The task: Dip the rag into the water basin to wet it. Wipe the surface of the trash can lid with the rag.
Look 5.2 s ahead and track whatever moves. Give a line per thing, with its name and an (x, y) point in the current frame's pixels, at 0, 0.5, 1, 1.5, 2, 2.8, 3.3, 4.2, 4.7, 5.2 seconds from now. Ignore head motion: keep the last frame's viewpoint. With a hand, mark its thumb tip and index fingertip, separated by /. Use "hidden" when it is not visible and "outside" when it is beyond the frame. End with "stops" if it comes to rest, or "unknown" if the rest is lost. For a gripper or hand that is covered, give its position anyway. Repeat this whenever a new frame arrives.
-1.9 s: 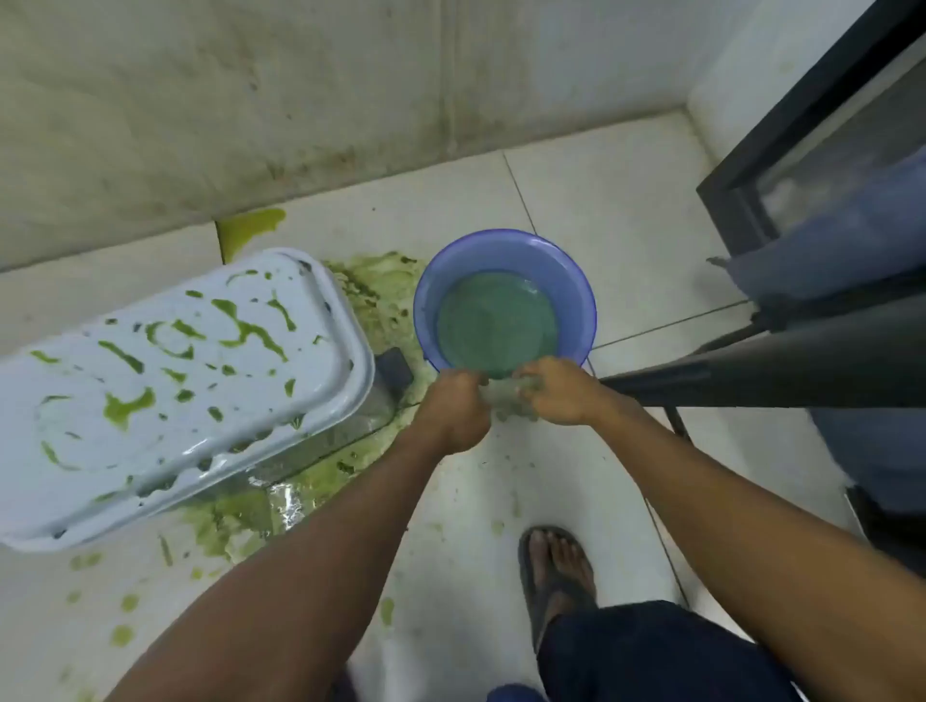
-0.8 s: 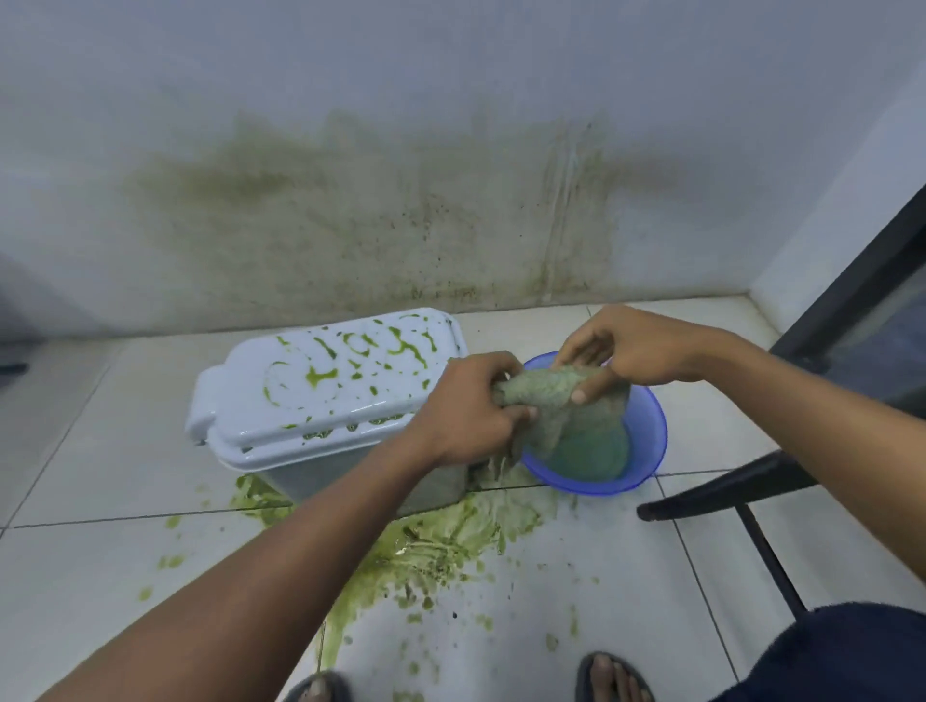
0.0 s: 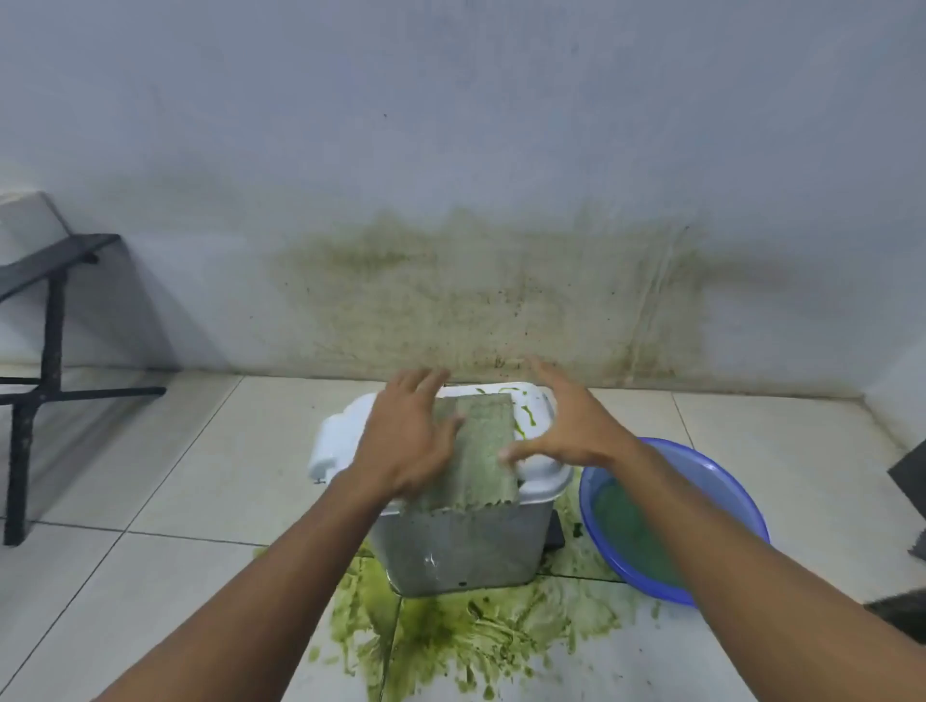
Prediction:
green cloth rag: (472, 452) (457, 434) (431, 427) (421, 437) (419, 441) (481, 439) (447, 426) (450, 441) (418, 456) (380, 449)
left hand: (461, 408)/(444, 370) (493, 419)/(476, 380) (465, 417)/(452, 378) (449, 427)/(437, 388) (455, 436)/(447, 395) (522, 431)/(507, 388) (489, 411)/(471, 375) (484, 428)/(474, 387) (452, 448)/(446, 404) (406, 426)/(397, 388)
right hand: (494, 453)/(523, 358) (469, 518)/(527, 397) (473, 515)/(532, 396) (474, 520)/(534, 401) (473, 519)/(527, 403) (500, 523)/(533, 399) (497, 524)/(531, 402) (494, 532)/(530, 405) (493, 533)/(531, 405) (464, 466)/(494, 385)

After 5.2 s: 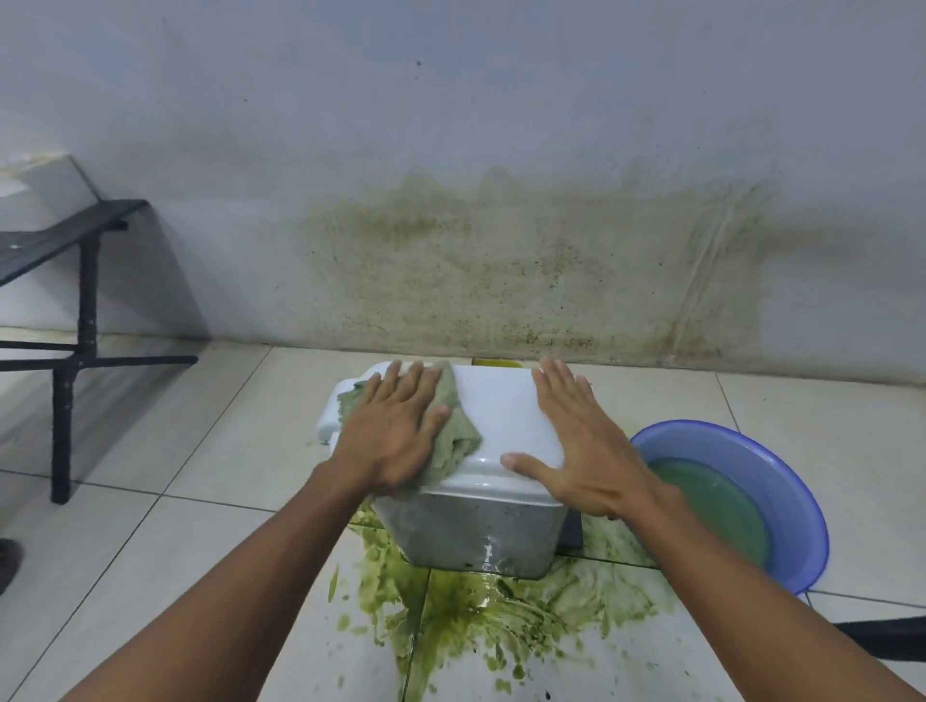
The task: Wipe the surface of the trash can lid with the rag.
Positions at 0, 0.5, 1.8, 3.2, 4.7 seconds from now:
green cloth rag: (414, 426) (407, 424) (402, 406) (452, 369) (457, 371)
pedal trash can with white lid: (463, 466) (463, 466) (470, 452) (515, 465) (520, 460)
left hand: (441, 402)/(432, 362) (438, 402)/(430, 362) (426, 377)/(419, 346) (440, 354)/(442, 349) (445, 367)/(424, 343)
right hand: (505, 447)/(538, 361) (486, 425)/(496, 372) (491, 395)/(500, 355) (506, 406)/(504, 365) (506, 400)/(506, 360)

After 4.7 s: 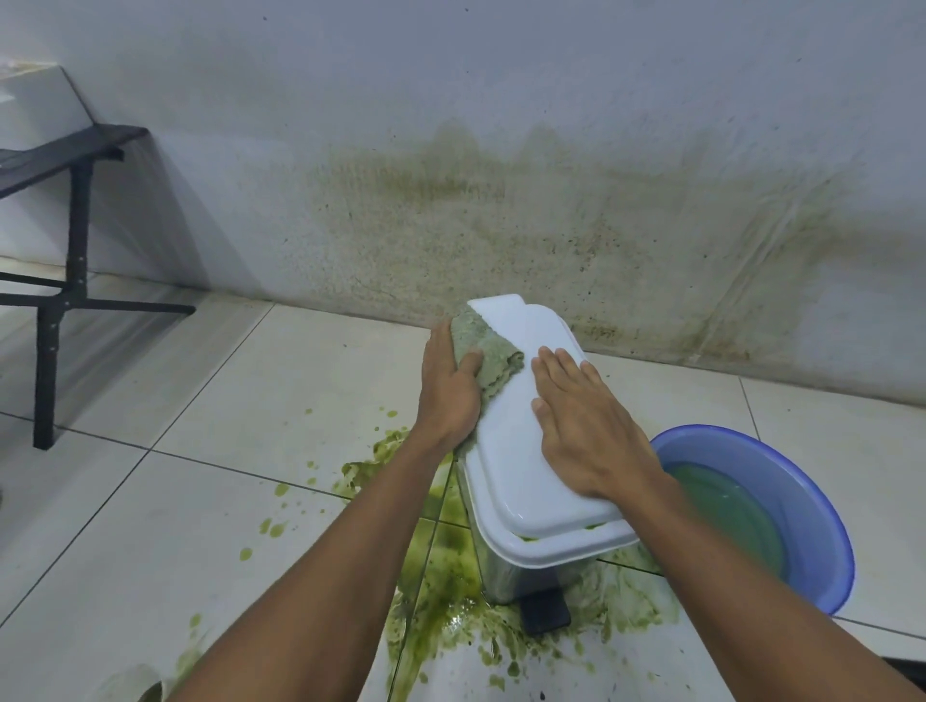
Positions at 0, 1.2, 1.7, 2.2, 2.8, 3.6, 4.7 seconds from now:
green cloth rag: (485, 355) (514, 436) (510, 375) (512, 319) (514, 339) (518, 329) (511, 406)
pedal trash can with white lid: (541, 456) (545, 451) (543, 443) (539, 441) (539, 443) (540, 440) (563, 435)
left hand: (473, 349)/(450, 319) (506, 430)/(474, 380) (499, 366)/(484, 328) (508, 301)/(513, 291) (511, 320)/(515, 303) (515, 308)/(516, 292) (496, 392)/(496, 367)
right hand: (541, 394)/(543, 348) (558, 395)/(549, 354) (551, 395)/(545, 354) (552, 394)/(545, 354) (554, 393)/(546, 353) (552, 394)/(547, 352) (563, 369)/(545, 334)

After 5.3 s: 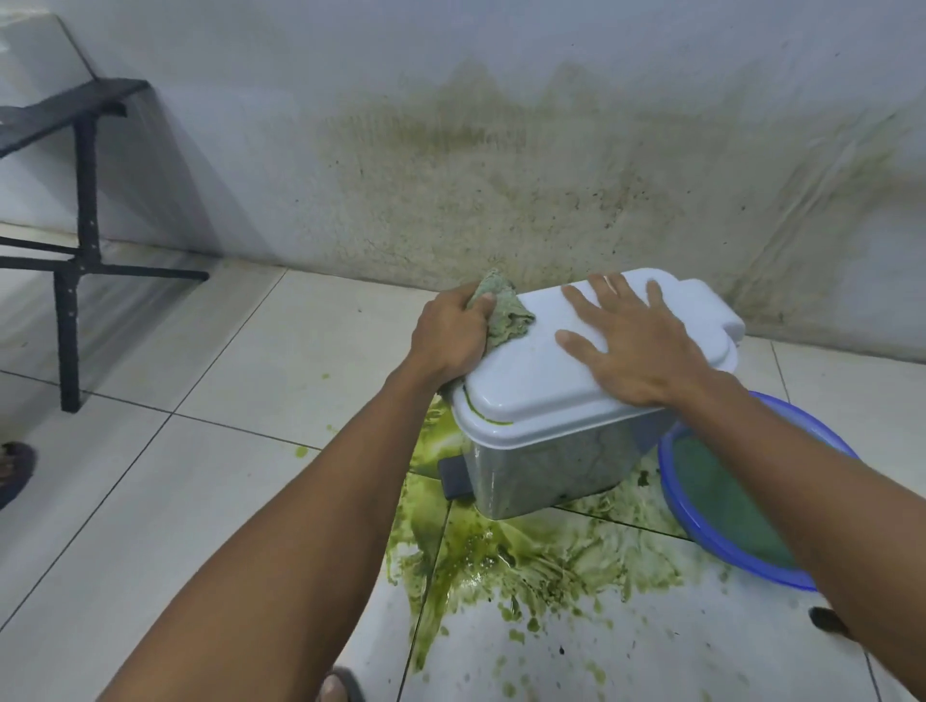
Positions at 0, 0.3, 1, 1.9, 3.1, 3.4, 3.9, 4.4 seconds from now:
green cloth rag: (501, 314) (499, 370) (496, 332) (498, 334) (502, 341) (503, 313) (530, 392) (511, 289)
pedal trash can with white lid: (582, 388) (585, 382) (594, 385) (598, 380) (600, 381) (597, 381) (591, 380) (602, 380)
left hand: (485, 291)/(497, 298) (492, 371)/(453, 337) (476, 326)/(468, 294) (507, 320)/(475, 298) (505, 325)/(450, 309) (489, 288)/(493, 290) (580, 386)/(511, 360) (505, 273)/(511, 276)
right hand: (560, 328)/(571, 283) (566, 324)/(567, 282) (595, 325)/(591, 286) (597, 325)/(598, 283) (602, 321)/(601, 282) stops

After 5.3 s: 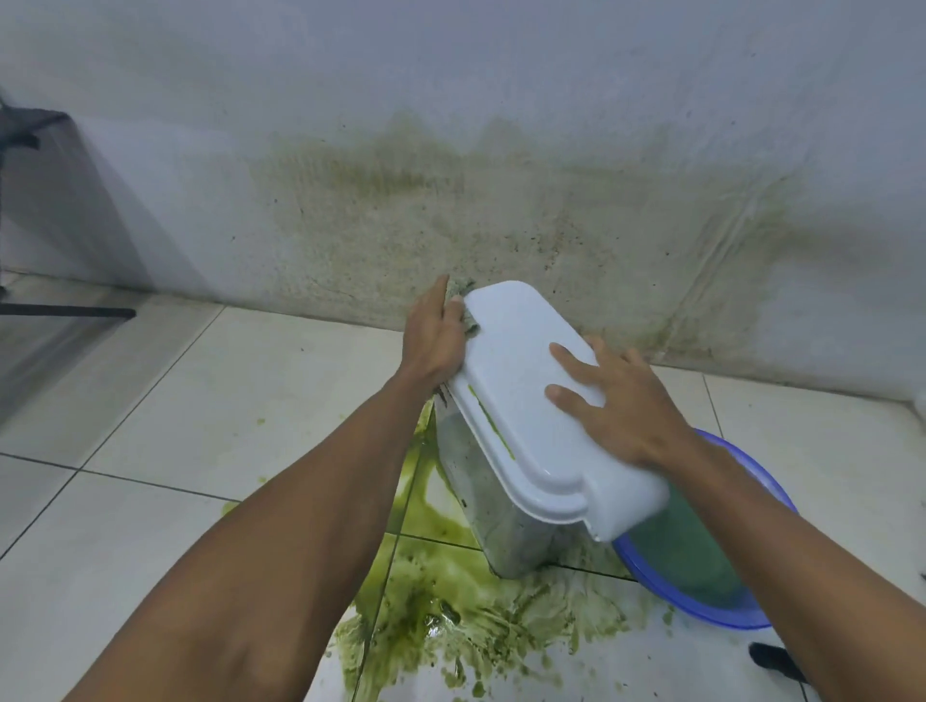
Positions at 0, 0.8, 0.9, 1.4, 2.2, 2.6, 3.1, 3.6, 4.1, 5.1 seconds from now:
green cloth rag: (463, 316) (479, 454) (470, 403) (480, 466) (468, 413) (464, 388) (462, 320) (471, 319) (506, 342) (472, 361)
pedal trash can with white lid: (538, 423) (511, 439) (512, 440) (514, 439) (509, 435) (508, 433) (514, 435) (519, 441) (514, 436) (520, 433)
left hand: (452, 296)/(442, 275) (480, 449)/(445, 399) (468, 392)/(442, 354) (476, 463)/(448, 413) (463, 403)/(446, 367) (461, 375)/(451, 340) (504, 331)/(495, 296) (548, 330)/(548, 293) (531, 321)/(529, 285) (516, 361)/(513, 316)
right hand: (550, 382)/(551, 343) (519, 391)/(517, 346) (519, 391)/(517, 346) (517, 390)/(516, 346) (515, 388)/(516, 344) (516, 384)/(516, 342) (548, 380)/(564, 336) (519, 383)/(562, 332) (517, 409)/(542, 361) (513, 496)/(612, 424)

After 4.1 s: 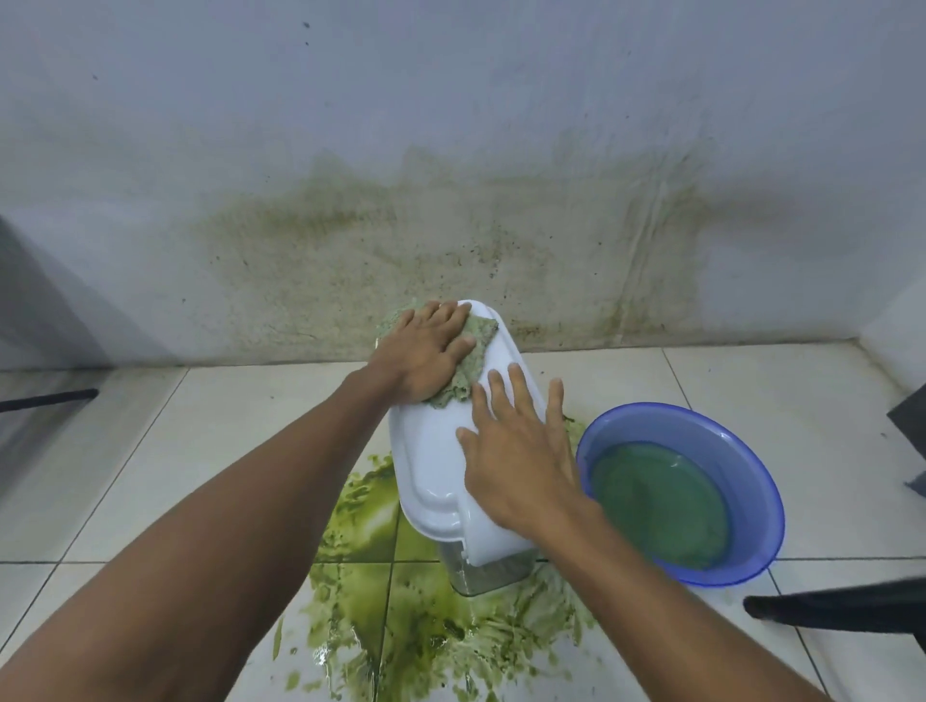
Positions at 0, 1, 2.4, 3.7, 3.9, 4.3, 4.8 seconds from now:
green cloth rag: (451, 358) (419, 382) (424, 402) (388, 418) (378, 385) (396, 468) (402, 438)
pedal trash can with white lid: (470, 446) (473, 442) (441, 451) (416, 461) (415, 460) (416, 452) (444, 439)
left hand: (469, 334)/(464, 300) (459, 375)/(452, 332) (485, 391)/(475, 342) (428, 415)/(422, 361) (422, 368)/(406, 329) (445, 447)/(423, 385) (437, 419)/(414, 368)
right hand: (461, 421)/(481, 370) (467, 505)/(557, 417) (473, 509)/(530, 385) (452, 476)/(484, 408) (453, 476)/(483, 413) (411, 352)/(393, 337) (412, 339)/(398, 322)

